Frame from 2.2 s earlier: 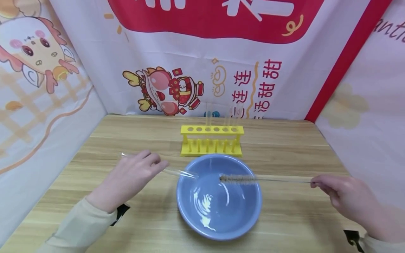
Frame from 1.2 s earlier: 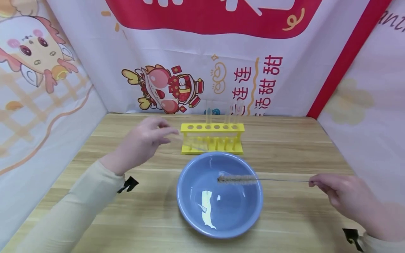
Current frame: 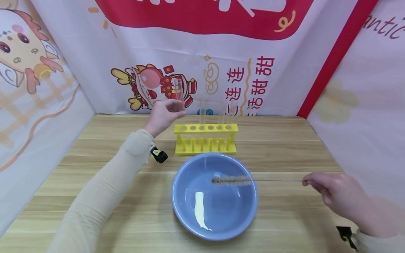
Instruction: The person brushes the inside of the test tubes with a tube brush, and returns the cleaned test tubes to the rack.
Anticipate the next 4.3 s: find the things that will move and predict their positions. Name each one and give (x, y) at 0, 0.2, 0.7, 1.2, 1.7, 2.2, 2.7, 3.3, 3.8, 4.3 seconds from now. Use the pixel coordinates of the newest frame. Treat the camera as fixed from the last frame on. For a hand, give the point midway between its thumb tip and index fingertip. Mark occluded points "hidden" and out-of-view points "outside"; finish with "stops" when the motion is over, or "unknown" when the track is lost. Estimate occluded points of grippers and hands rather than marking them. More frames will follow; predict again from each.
clear glass test tube: (180, 104) (182, 110) (182, 119) (183, 122) stops
clear glass test tube: (202, 123) (202, 123) (202, 123) (202, 123) (202, 123) (203, 122) (203, 120) (203, 99) (188, 134) (160, 153)
wire-handled tube brush: (244, 181) (244, 180) (242, 182) (242, 183) (241, 183) (243, 183) (238, 184) (230, 183) (228, 177) (221, 176)
left hand: (183, 110) (184, 115) (184, 122) (185, 122) (194, 100) (203, 110) (204, 110) (207, 74) (200, 136) (175, 155)
right hand: (304, 183) (303, 182) (300, 183) (300, 185) (299, 185) (300, 185) (293, 184) (280, 180) (278, 176) (272, 172)

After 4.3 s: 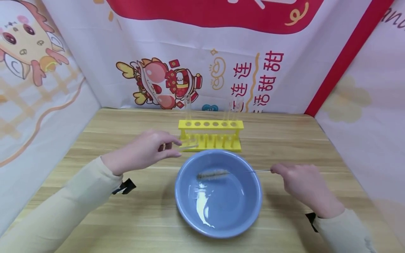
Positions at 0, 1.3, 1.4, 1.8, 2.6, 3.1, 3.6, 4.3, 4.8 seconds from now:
clear glass test tube: (165, 148) (163, 166) (163, 166) (165, 166) (171, 168) (175, 168) (189, 173) (192, 170) (191, 175)
wire-handled tube brush: (225, 173) (235, 166) (234, 167) (230, 170) (216, 173) (208, 173) (193, 175) (183, 171) (182, 176)
left hand: (179, 151) (170, 165) (170, 166) (175, 169) (182, 172) (187, 172) (201, 181) (204, 177) (197, 180)
right hand: (278, 171) (303, 173) (302, 173) (297, 178) (278, 183) (270, 184) (256, 188) (245, 182) (250, 183)

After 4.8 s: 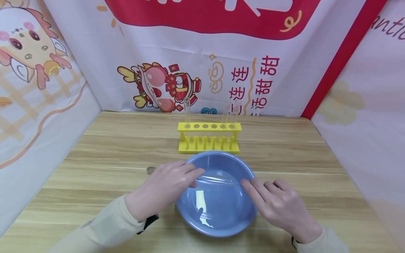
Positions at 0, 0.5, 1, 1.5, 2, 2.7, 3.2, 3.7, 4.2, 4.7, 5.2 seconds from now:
clear glass test tube: (190, 176) (189, 174) (185, 171) (181, 170) (179, 168) (175, 167) (174, 167) (174, 172) (175, 172) (182, 174) (191, 177)
wire-handled tube brush: (182, 175) (189, 174) (197, 174) (202, 174) (203, 173) (208, 174) (209, 172) (211, 175) (201, 175) (190, 176) (180, 175)
left hand: (196, 180) (193, 178) (189, 175) (185, 173) (182, 171) (178, 169) (176, 169) (177, 174) (181, 174) (188, 176) (196, 178)
right hand: (247, 182) (254, 184) (260, 189) (266, 194) (269, 195) (274, 197) (271, 189) (284, 186) (277, 189) (263, 188) (248, 189)

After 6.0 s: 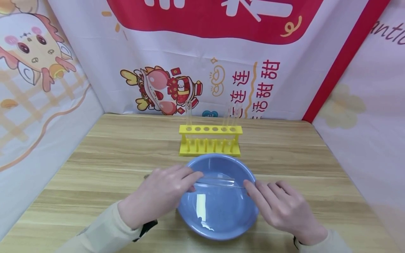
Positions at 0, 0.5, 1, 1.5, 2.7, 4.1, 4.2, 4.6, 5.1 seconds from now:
clear glass test tube: (190, 181) (189, 182) (185, 181) (182, 178) (176, 176) (168, 172) (168, 173) (171, 177) (171, 176)
wire-handled tube brush: (180, 180) (185, 181) (188, 181) (194, 179) (206, 179) (202, 174) (203, 174) (206, 178) (206, 179)
left hand: (195, 184) (193, 186) (189, 184) (186, 182) (179, 178) (172, 174) (172, 175) (174, 179) (179, 180)
right hand: (246, 184) (253, 186) (255, 190) (257, 192) (270, 196) (268, 182) (270, 181) (276, 184) (276, 188)

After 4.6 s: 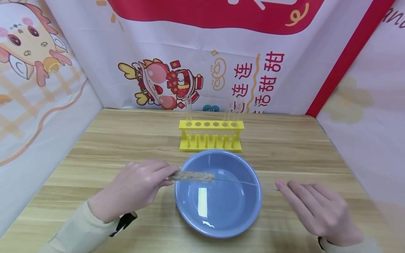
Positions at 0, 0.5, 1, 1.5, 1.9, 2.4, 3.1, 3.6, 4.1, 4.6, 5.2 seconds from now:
clear glass test tube: (170, 175) (170, 174) (177, 177) (191, 181) (187, 179) (189, 178) (187, 176) (185, 174) (181, 171) (177, 171) (173, 170)
wire-handled tube brush: (206, 177) (206, 178) (192, 180) (180, 179) (177, 178) (178, 178) (185, 175) (190, 175) (196, 174) (202, 175) (206, 175)
left hand: (174, 177) (179, 177) (183, 178) (196, 185) (196, 182) (196, 182) (190, 178) (187, 176) (184, 173) (181, 173) (177, 171)
right hand: (280, 184) (279, 188) (263, 192) (249, 194) (245, 182) (250, 181) (254, 179) (261, 182) (266, 186) (272, 189) (274, 192)

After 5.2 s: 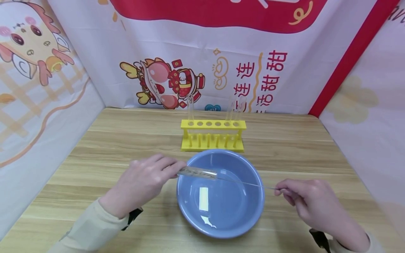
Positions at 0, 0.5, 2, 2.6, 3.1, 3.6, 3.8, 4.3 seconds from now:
clear glass test tube: (175, 169) (175, 168) (156, 160) (167, 153) (177, 151) (196, 125) (201, 107) (215, 93)
wire-handled tube brush: (208, 175) (211, 175) (241, 181) (243, 184) (244, 185) (241, 188) stops
left hand: (179, 171) (177, 170) (158, 159) (174, 156) (183, 155) (201, 127) (207, 110) (216, 97)
right hand: (276, 192) (275, 192) (297, 193) (301, 196) (304, 201) (300, 196) (301, 198) (303, 198)

